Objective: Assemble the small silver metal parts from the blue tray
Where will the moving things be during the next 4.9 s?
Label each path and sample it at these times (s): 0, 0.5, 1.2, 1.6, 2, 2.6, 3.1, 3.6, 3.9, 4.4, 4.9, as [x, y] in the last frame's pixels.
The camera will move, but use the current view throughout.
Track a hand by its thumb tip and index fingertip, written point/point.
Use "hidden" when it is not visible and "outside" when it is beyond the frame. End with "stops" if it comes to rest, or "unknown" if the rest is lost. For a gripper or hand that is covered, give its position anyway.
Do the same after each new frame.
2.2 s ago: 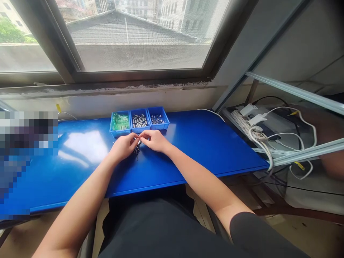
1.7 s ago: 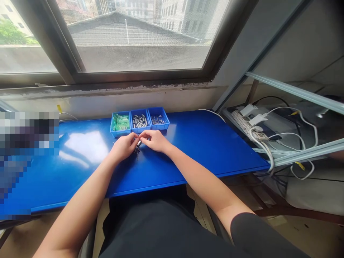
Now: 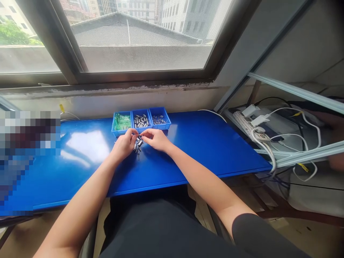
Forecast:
left hand: [137, 136]/[137, 136] [137, 137]/[137, 136] [139, 136]/[138, 140] [139, 137]/[136, 144] [140, 138]/[138, 138] [139, 137]/[136, 142] [140, 137]/[137, 143] [140, 137]/[138, 141] [140, 137]/[138, 138] stops

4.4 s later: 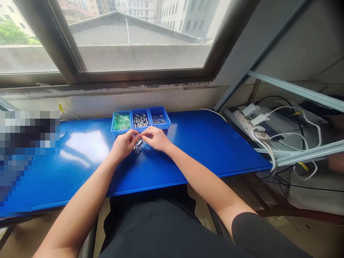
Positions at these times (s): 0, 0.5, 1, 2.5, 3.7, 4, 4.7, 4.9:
right hand: [141, 137]/[139, 137] [141, 134]/[142, 135] [142, 129]/[145, 141] [139, 135]/[140, 137] [141, 132]/[145, 140] [140, 133]/[141, 137] [141, 131]/[147, 140] [141, 130]/[149, 143]

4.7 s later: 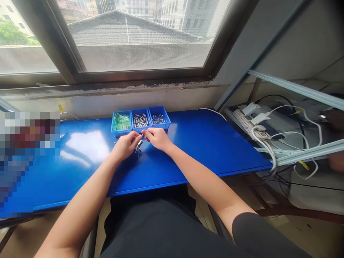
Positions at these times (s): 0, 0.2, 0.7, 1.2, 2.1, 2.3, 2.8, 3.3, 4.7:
right hand: [141, 131]/[147, 140] [141, 130]/[149, 143] [141, 136]/[141, 136] [141, 131]/[146, 141] [141, 133]/[143, 139] [141, 133]/[143, 140] [141, 136]/[142, 136] stops

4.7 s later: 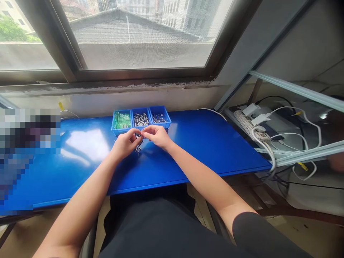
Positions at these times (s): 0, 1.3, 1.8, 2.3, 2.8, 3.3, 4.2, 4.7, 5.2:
left hand: [143, 139]/[141, 136] [138, 135]/[137, 135] stops

